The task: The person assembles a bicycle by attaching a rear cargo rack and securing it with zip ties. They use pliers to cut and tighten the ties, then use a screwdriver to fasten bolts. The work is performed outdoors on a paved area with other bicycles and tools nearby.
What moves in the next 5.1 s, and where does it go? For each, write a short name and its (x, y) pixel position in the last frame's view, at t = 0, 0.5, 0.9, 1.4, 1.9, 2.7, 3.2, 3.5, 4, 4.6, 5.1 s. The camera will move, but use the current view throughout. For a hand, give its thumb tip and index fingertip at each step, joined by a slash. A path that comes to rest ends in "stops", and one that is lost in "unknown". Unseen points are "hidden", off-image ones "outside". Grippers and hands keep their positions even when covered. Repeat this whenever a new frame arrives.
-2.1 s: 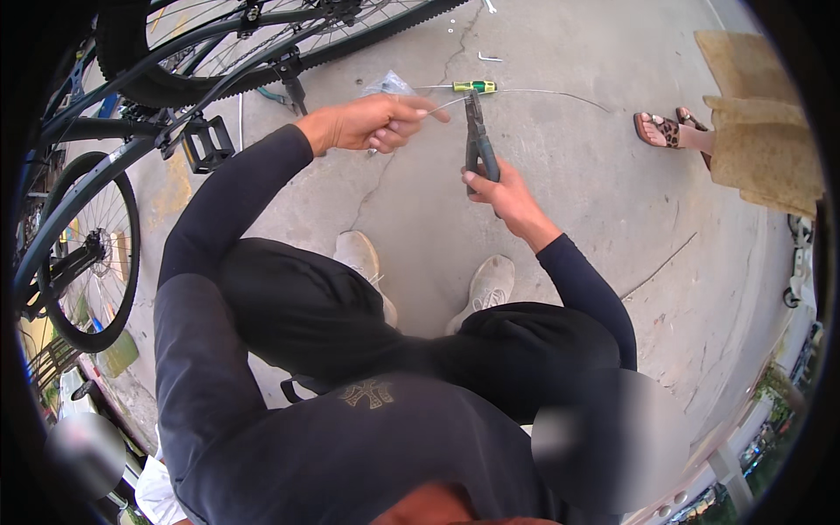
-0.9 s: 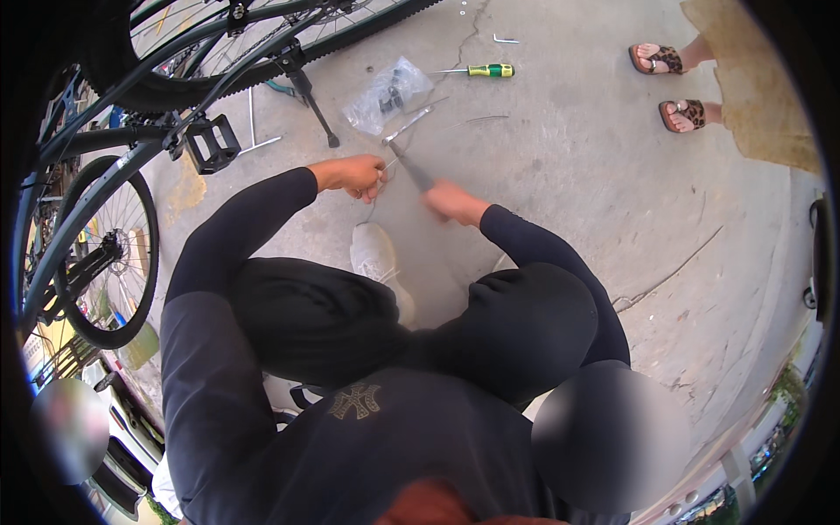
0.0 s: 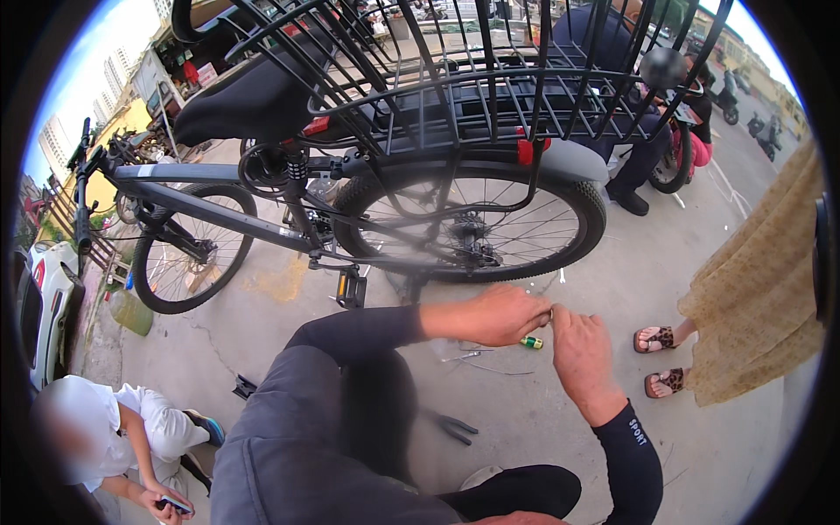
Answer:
metal tie wire: (549, 312) (526, 189) (498, 236) (557, 273) hidden hidden hidden (422, 28) hidden hidden hidden
left hand: (543, 320)/(534, 317) (510, 199)/(516, 191) (489, 225)/(498, 195) (541, 284)/(570, 241) (582, 326)/(617, 274) (675, 325)/(725, 254) (485, 291)/(503, 261) (464, 210)/(470, 167) (463, 162)/(479, 149) (472, 160)/(478, 155) (482, 167)/(484, 154)
right hand: (558, 329)/(557, 320) (549, 212)/(543, 200) (507, 219)/(504, 213) (551, 289)/(553, 282) (591, 328)/(582, 327) (716, 340)/(715, 327) unknown

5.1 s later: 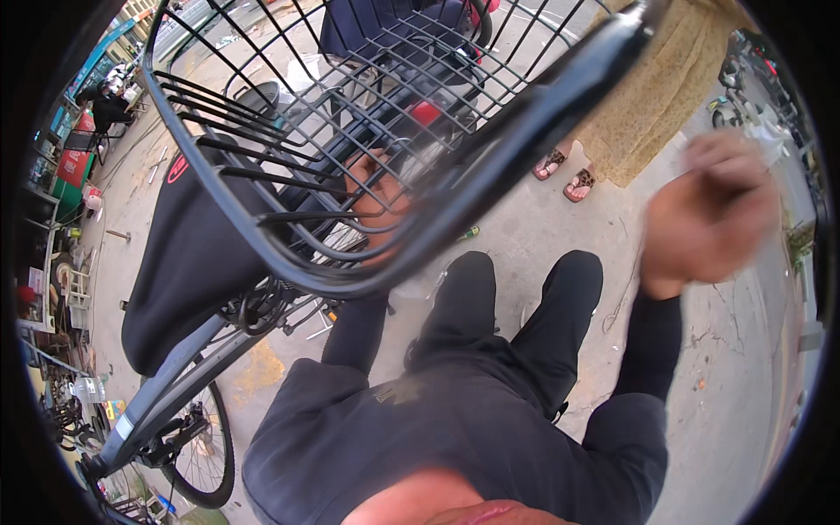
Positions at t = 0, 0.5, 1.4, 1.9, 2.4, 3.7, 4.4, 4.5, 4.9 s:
metal tie wire: hidden hidden hidden (419, 136) (420, 129) hidden (370, 129) (372, 132) (362, 146)
left hand: (376, 164)/(370, 153) (347, 167)/(339, 166) (359, 143)/(360, 137) (376, 154)/(370, 145) (395, 158)/(376, 145) (392, 158)/(374, 142) (380, 162)/(376, 152) (379, 162)/(373, 156) (393, 155)/(376, 163)
right hand: (685, 165)/(652, 157) (381, 181)/(377, 168) (405, 137)/(397, 122) (418, 131)/(411, 115) (422, 125)/(426, 114) (419, 139)/(408, 133) (393, 145)/(394, 141) (395, 148)/(395, 141) (386, 176)/(383, 160)

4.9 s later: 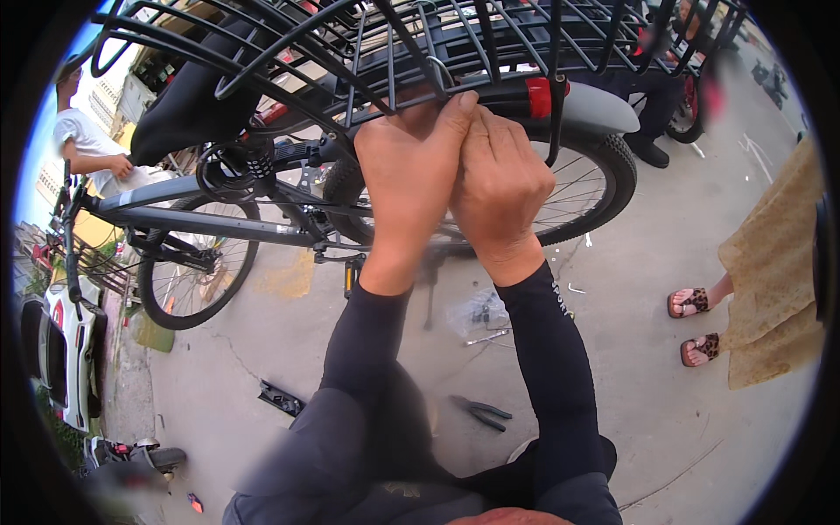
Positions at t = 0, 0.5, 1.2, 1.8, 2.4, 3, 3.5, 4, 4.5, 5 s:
metal tie wire: (441, 71) (417, 73) (436, 89) (426, 74) (445, 74) (441, 81) (443, 90) hidden hidden hidden
left hand: (472, 97)/(459, 107) (440, 104)/(420, 89) (444, 98)/(421, 86) (455, 98)/(433, 84) (470, 105)/(414, 90) (443, 113)/(410, 63) (473, 108)/(394, 58) (430, 112)/(374, 71) (420, 83)/(376, 56) unknown
right hand: (462, 130)/(466, 105) (448, 116)/(426, 117) (470, 95)/(454, 100) (483, 82)/(480, 88) (470, 96)/(481, 87) (469, 97)/(475, 88) (488, 96)/(475, 91) (466, 106)/(471, 93) (458, 125)/(482, 97) (499, 403)/(507, 379)

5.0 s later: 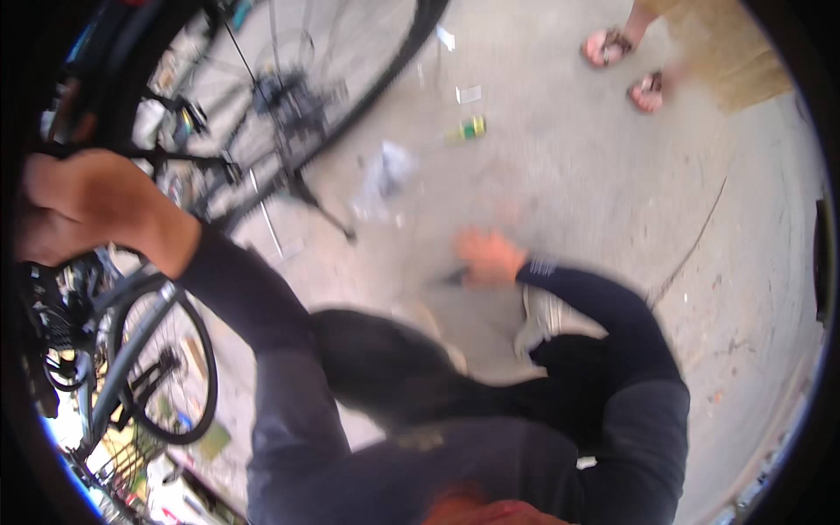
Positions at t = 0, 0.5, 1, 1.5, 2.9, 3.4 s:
pliers with dark green handles: (457, 277) (465, 272) (268, 172) (107, 113) (83, 125) (74, 115)
metal tie wire: hidden (66, 87) (56, 135) (47, 149) hidden hidden
right hand: (473, 274)/(462, 247) (467, 284)/(482, 276) (432, 200)/(377, 205) (220, 124)/(205, 203) (179, 101)/(170, 156) (219, 138)/(187, 140)

